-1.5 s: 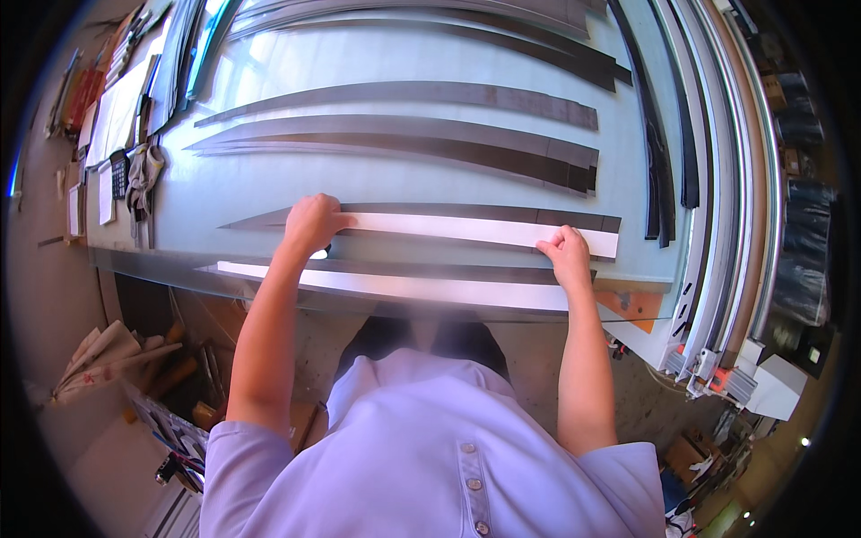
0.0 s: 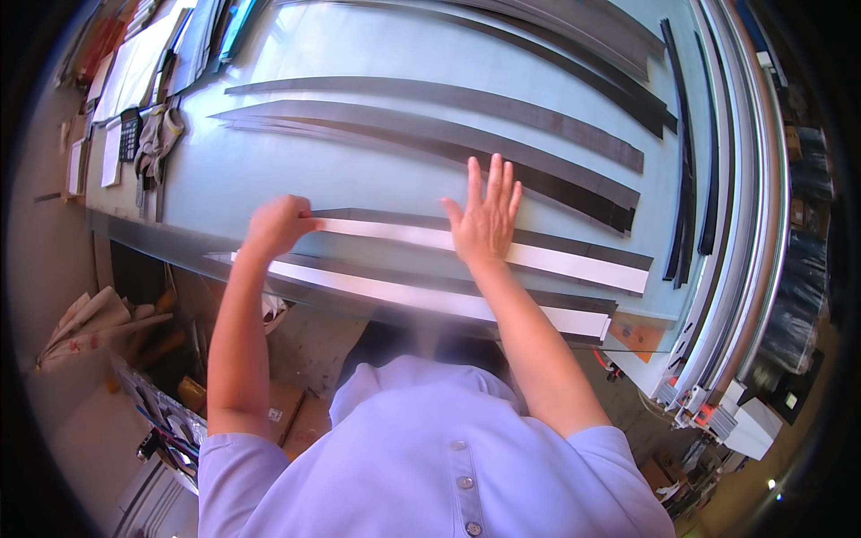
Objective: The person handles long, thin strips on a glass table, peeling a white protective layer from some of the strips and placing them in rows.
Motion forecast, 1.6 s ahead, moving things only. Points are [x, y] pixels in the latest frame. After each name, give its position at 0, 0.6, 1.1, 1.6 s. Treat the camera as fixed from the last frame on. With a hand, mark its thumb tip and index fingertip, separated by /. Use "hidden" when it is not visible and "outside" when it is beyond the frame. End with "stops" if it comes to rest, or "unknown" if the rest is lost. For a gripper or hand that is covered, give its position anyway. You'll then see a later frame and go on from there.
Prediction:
long white tapered strip: [449, 241] [430, 238] stops
left hand: [320, 223]/[305, 225] [306, 216]/[283, 224] [298, 215]/[278, 219] [298, 218]/[277, 221]

